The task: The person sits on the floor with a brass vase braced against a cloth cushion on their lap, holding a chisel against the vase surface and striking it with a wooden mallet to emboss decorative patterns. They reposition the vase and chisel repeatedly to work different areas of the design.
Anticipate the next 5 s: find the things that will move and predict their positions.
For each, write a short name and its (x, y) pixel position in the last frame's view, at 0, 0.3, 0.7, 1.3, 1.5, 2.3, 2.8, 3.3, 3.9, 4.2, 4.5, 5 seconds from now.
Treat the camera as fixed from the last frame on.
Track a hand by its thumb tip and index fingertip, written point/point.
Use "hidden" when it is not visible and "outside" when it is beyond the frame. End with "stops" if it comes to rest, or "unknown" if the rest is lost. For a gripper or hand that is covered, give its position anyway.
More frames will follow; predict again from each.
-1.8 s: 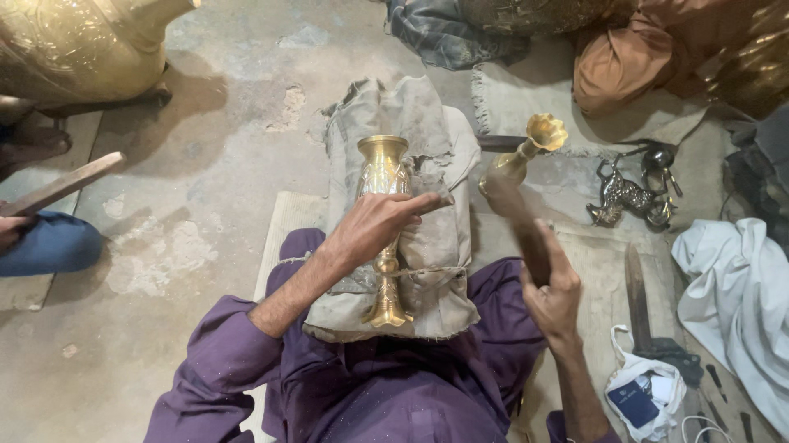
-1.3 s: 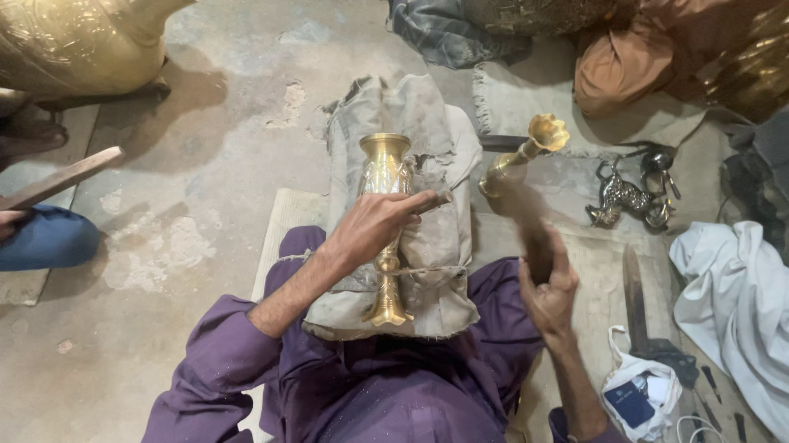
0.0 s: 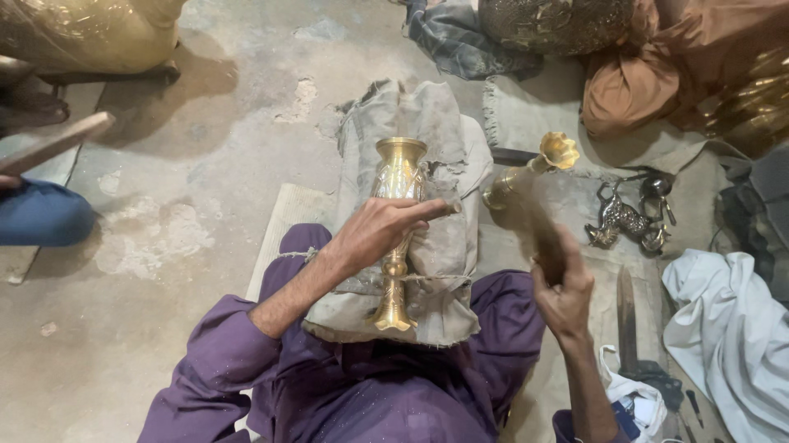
wooden mallet stick: (542, 231) (565, 225) (517, 228) (562, 228) (523, 220) (538, 213) (524, 210) (512, 207) (505, 190) (499, 199) (509, 204) (499, 204)
small metal chisel: (440, 210) (432, 210) (439, 211) (430, 211) (431, 210) (425, 211) (422, 210) (418, 211) (408, 210) (408, 213) (404, 218) (397, 220)
left hand: (425, 228)/(444, 202) (424, 228)/(438, 198) (424, 232)/(440, 204) (423, 229)/(436, 202) (423, 231)/(437, 202) (417, 230)/(427, 204) (416, 231)/(423, 205) (414, 232)/(418, 207) (410, 230)/(408, 203) (408, 231)/(409, 207) (406, 226)/(403, 205) (402, 225)/(401, 204)
right hand: (540, 262)/(559, 220) (540, 258)/(569, 218) (550, 253)/(545, 219) (552, 249)/(571, 206) (562, 245)/(552, 208) (558, 232)/(559, 192) (558, 220)/(545, 187) (550, 213)/(529, 178) (535, 222)/(527, 169) (542, 216)/(509, 172) (543, 199)/(506, 182) (537, 200)/(493, 179)

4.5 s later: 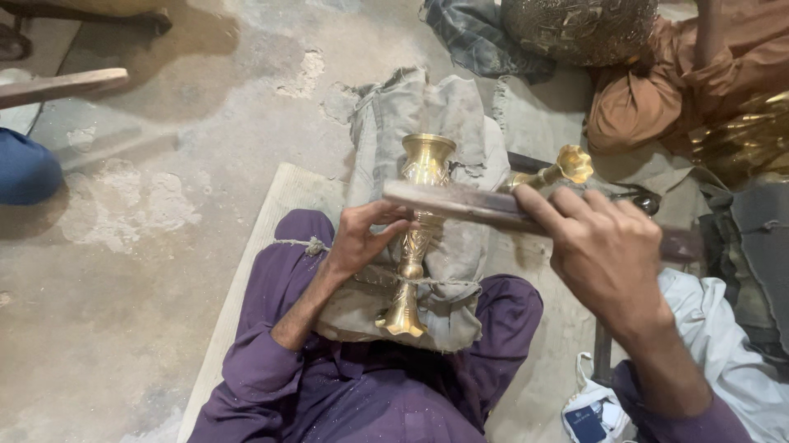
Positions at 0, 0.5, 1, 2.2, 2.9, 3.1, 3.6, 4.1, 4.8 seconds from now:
wooden mallet stick: (524, 214) (517, 214) (510, 216) (391, 279) (409, 294) (362, 351) (358, 344) (519, 298) (528, 227)
small metal chisel: (409, 214) (403, 216) (403, 215) hidden (336, 186) (338, 184) (366, 184) (431, 201) (441, 205)
left hand: (410, 223)/(411, 201) (408, 222)/(410, 200) (406, 219)/(405, 201) (378, 325)/(380, 307) (352, 205)/(333, 163) (352, 204)/(337, 160) (374, 208)/(364, 159) (425, 220)/(442, 192) (425, 220)/(447, 193)
right hand: (558, 213)/(524, 191) (555, 214)/(513, 188) (540, 224)/(507, 193) (419, 313)/(418, 283) (412, 325)/(423, 296) (398, 330)/(385, 316) (395, 332)/(374, 312) (443, 309)/(456, 302) (495, 272)/(519, 254)

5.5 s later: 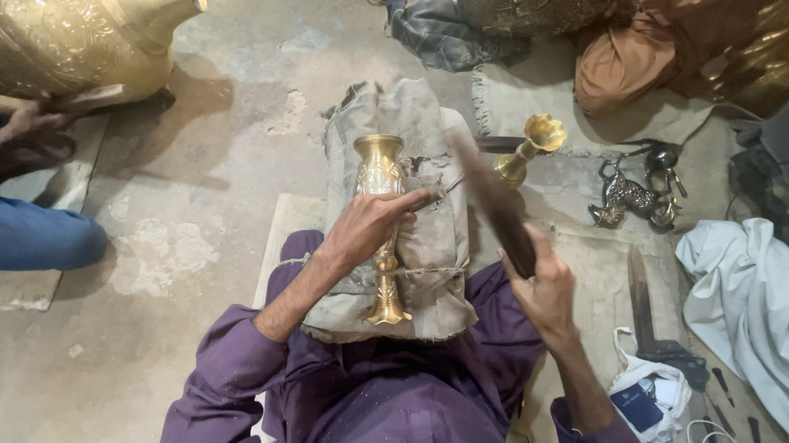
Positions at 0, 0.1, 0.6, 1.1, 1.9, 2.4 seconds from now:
wooden mallet stick: (498, 209) (513, 211) (516, 193) (511, 191) (462, 197) (489, 200)
right hand: (504, 254)/(526, 223) (502, 253)/(525, 222) (499, 246)/(521, 214) (493, 237)/(514, 205) (511, 242)/(506, 201) (510, 234)/(510, 194)

